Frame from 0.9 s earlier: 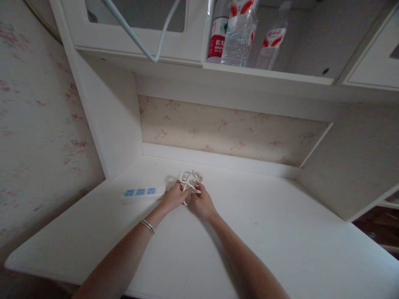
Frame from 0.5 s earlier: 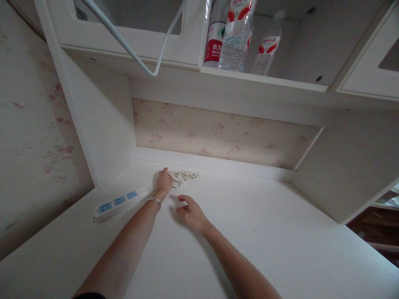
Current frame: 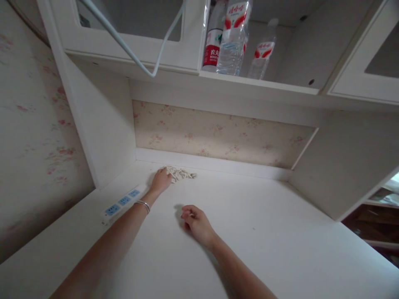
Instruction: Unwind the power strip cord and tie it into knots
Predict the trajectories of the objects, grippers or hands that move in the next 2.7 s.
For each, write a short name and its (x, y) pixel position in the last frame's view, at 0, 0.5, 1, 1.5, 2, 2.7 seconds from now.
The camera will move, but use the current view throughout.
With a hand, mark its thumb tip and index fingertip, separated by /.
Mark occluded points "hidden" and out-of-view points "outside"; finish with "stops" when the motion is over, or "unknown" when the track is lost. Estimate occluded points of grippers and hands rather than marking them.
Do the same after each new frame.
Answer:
white power strip with blue sockets: (123, 203) (127, 200) (135, 186) stops
left hand: (172, 175)/(171, 170) (139, 202)/(135, 195) (145, 187)/(139, 182) (205, 216)/(207, 222) (186, 212)/(188, 205) unknown
right hand: (183, 214)/(182, 210) (188, 217)/(184, 222) (186, 216)/(182, 221) (186, 229)/(181, 220) (186, 224)/(188, 210) (187, 224)/(188, 210)

